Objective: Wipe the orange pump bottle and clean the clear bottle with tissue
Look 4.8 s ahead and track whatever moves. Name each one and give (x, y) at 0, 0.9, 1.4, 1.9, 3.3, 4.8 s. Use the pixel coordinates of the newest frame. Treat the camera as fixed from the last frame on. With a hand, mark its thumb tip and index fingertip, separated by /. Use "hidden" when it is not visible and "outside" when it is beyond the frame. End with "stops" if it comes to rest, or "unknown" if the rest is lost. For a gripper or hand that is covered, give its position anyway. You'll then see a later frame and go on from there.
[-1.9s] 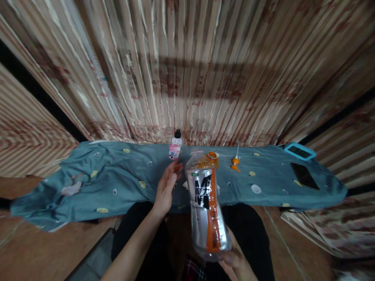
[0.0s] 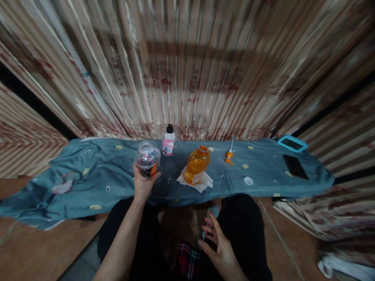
orange pump head with tube: (229, 155) (229, 155) (229, 155) (227, 157) (226, 162) (226, 164)
left hand: (161, 171)/(142, 159) (202, 173)/(183, 150) (202, 176)/(184, 152) (203, 176)/(187, 154) stops
right hand: (202, 240)/(209, 215) (237, 181)/(245, 173) (233, 163)/(233, 155) (224, 162)/(223, 157) (229, 165)/(234, 160) (221, 164)/(221, 160)

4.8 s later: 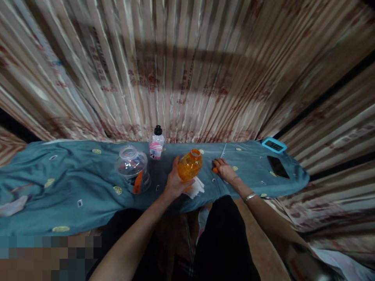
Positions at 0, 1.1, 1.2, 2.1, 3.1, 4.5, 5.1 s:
orange pump head with tube: (217, 168) (361, 167) (352, 151) (202, 144) (198, 148) stops
right hand: (212, 168)/(212, 163) (336, 169)/(331, 148) (324, 156)/(321, 135) (195, 154)/(196, 152) (191, 158)/(194, 154) (191, 161)/(191, 152) (189, 159)/(192, 151)

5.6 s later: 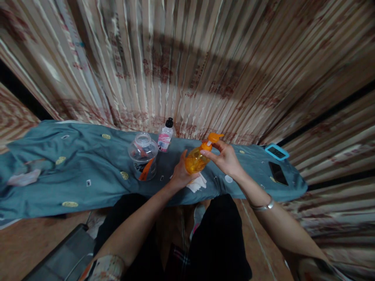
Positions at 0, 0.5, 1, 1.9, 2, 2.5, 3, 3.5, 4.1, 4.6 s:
right hand: (200, 151)/(202, 145) (199, 151)/(202, 145) (200, 151)/(202, 146) (201, 155)/(201, 146) (202, 153)/(201, 146) (202, 153)/(202, 145) (200, 154)/(202, 142) (201, 151)/(204, 145) (204, 166)/(206, 162) (195, 178)/(198, 180)

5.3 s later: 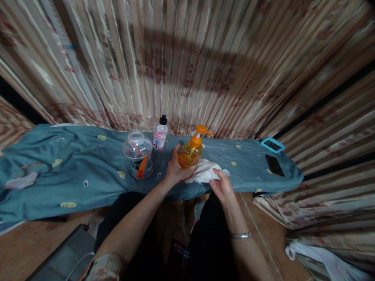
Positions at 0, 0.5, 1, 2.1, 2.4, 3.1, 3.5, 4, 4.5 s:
orange translucent bottle: (190, 154) (187, 153) (188, 157) (193, 157) (193, 157) (191, 161) stops
white tissue: (204, 172) (195, 153) (191, 148) (193, 167) (193, 171) (193, 176) (205, 192) (217, 202) (215, 154)
left hand: (194, 167)/(180, 146) (194, 168)/(179, 146) (193, 169)/(180, 147) (187, 178)/(183, 148) (187, 180)/(182, 149) (191, 186)/(179, 152) (194, 187)/(182, 160) (223, 235)/(225, 195) (206, 201)/(199, 174)
right hand: (212, 164)/(209, 166) (204, 150)/(199, 150) (184, 141)/(193, 140) (183, 166)/(201, 155) (183, 170)/(198, 157) (185, 176)/(192, 165) (204, 184)/(201, 179) (229, 189)/(209, 188) (216, 136)/(203, 138)

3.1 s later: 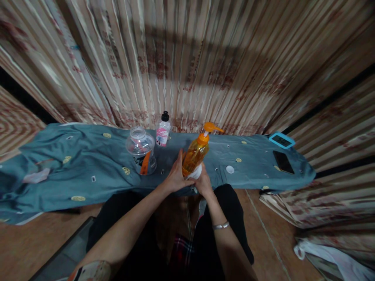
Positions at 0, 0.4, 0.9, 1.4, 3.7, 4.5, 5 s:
orange pump head with tube: (208, 130) (208, 129) (208, 129) (208, 129) (198, 133) (196, 133) (199, 134)
white tissue: (196, 172) (208, 188) (218, 197) (217, 148) (195, 149) (201, 150) (196, 171)
left hand: (194, 182)/(182, 149) (197, 182)/(184, 156) (225, 230)/(228, 191) (209, 197)/(202, 169) unknown
right hand: (188, 172)/(195, 161) (207, 180)/(204, 175) (232, 185)/(211, 184) (219, 131)/(206, 134) (187, 141)/(186, 141) (199, 140)/(191, 140) (196, 155)/(189, 154)

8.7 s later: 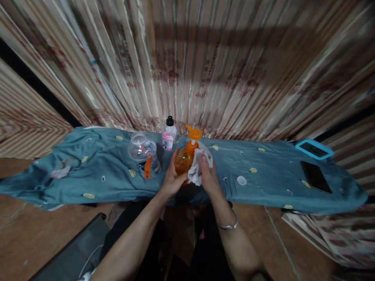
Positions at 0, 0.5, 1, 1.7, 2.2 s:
white tissue: (199, 164) (198, 174) (203, 173) (203, 165) (188, 163)
right hand: (199, 154)/(195, 145) (196, 153)/(190, 155) (199, 148)/(188, 151) (208, 145)/(192, 148) (180, 168)/(198, 142)

